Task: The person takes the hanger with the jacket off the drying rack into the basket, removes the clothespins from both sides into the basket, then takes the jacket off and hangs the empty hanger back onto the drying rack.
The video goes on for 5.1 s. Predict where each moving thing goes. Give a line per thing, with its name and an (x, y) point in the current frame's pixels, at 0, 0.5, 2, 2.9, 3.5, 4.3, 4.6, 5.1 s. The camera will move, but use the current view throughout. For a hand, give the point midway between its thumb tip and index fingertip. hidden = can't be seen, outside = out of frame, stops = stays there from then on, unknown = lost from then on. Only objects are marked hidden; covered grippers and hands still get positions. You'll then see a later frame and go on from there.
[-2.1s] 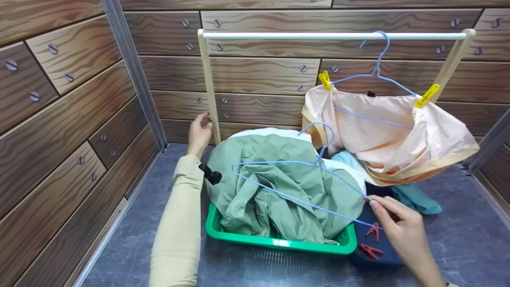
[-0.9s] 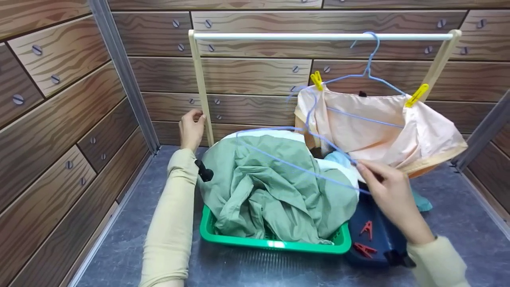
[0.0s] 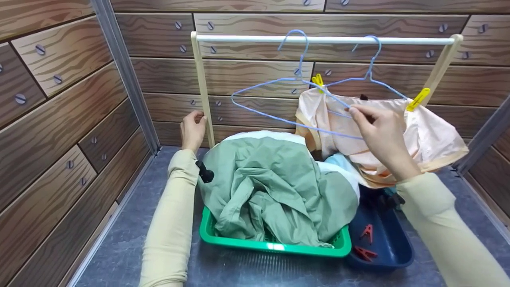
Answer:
blue wire hanger: (296, 92) (294, 74) (279, 88) stops
left hand: (215, 121) (215, 120) (215, 122) (227, 164) (232, 172) (231, 169) (229, 166) (244, 181)
right hand: (353, 114) (348, 93) (323, 111) (345, 166) (339, 188) (339, 178) (329, 179) (318, 195)

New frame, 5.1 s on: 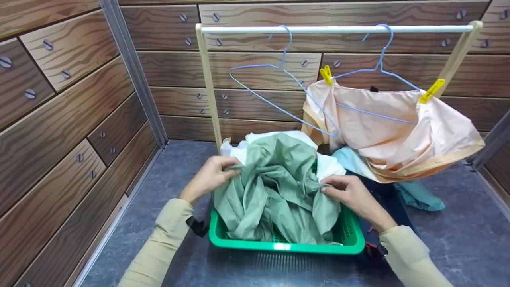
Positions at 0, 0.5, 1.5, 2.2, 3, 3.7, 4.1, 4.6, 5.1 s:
sage green jacket: (277, 190) (279, 203) (280, 206) (276, 201) stops
white garment: (291, 136) (291, 136) (291, 136) (291, 136) (291, 136) (291, 136) (277, 141) (277, 137) (290, 150)
left hand: (250, 175) (257, 205) (257, 204) (233, 182) (231, 175) (237, 158) (235, 162) (246, 150) (278, 178)
right hand: (325, 190) (322, 208) (318, 214) (348, 195) (346, 191) (335, 165) (335, 161) (328, 150) (322, 150)

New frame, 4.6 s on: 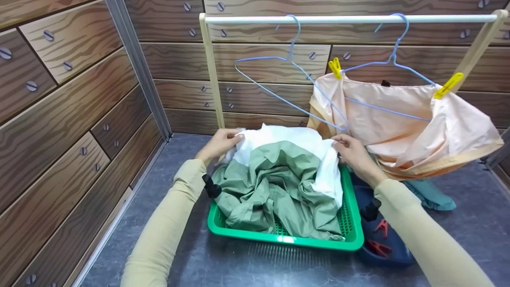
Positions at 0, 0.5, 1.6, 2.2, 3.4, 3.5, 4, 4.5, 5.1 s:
white garment: (284, 136) (295, 152) (288, 163) (291, 163) (287, 160) (285, 162) (283, 178) (281, 184) (282, 186)
left hand: (251, 145) (283, 174) (271, 158) (270, 153) (260, 141) (259, 141) (272, 184) (263, 209) (242, 171)
right hand: (335, 146) (329, 147) (314, 180) (333, 159) (329, 147) (330, 150) (325, 179) (319, 219) (331, 167)

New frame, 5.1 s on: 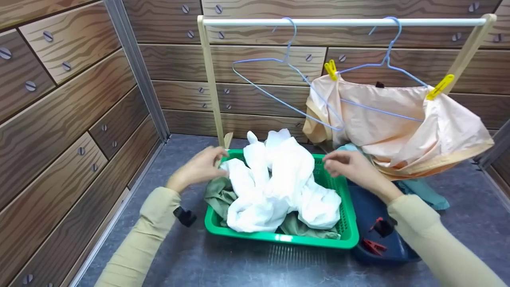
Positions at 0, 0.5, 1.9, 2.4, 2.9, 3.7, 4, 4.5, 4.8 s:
sage green jacket: (292, 225) (292, 225) (230, 200) (228, 217) stops
white garment: (279, 186) (276, 184) (277, 194) (279, 194) (281, 196) (278, 203) stops
left hand: (239, 171) (240, 169) (263, 189) (281, 166) (284, 171) (287, 208) (285, 218) (279, 210) (263, 197)
right hand: (327, 167) (306, 153) (303, 208) (304, 210) (315, 170) (305, 204) (305, 209) (306, 209) (310, 204)

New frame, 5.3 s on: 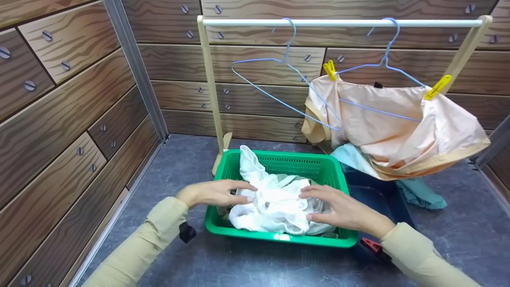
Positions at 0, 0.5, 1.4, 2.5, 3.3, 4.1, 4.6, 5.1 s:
left hand: (262, 201) (259, 210) (259, 206) (228, 141) (222, 112) stops
right hand: (308, 209) (303, 217) (313, 211) (357, 189) (370, 198) (396, 180) (439, 136) (453, 101)

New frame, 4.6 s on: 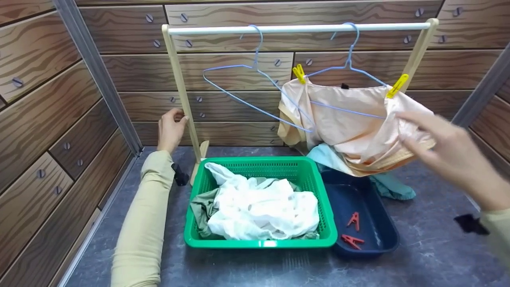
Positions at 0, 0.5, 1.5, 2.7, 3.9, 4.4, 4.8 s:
peach jacket: (356, 127) (356, 127) (356, 127) (365, 115) (368, 129) (367, 136) (358, 147)
blue wire hanger: (347, 78) (347, 78) (346, 78) (364, 63) (368, 85) (370, 93) (355, 107)
yellow clothespin: (300, 73) (300, 73) (300, 73) (310, 56) (307, 76) (307, 85) (294, 103)
yellow clothespin: (398, 85) (398, 85) (398, 86) (424, 75) (435, 94) (435, 103) (416, 113)
left hand: (197, 120) (198, 120) (197, 119) (198, 119) (302, 92) (311, 98) (298, 116)
right hand: (401, 132) (411, 98) (407, 103) (431, 95) (440, 113) (437, 121) (421, 130)

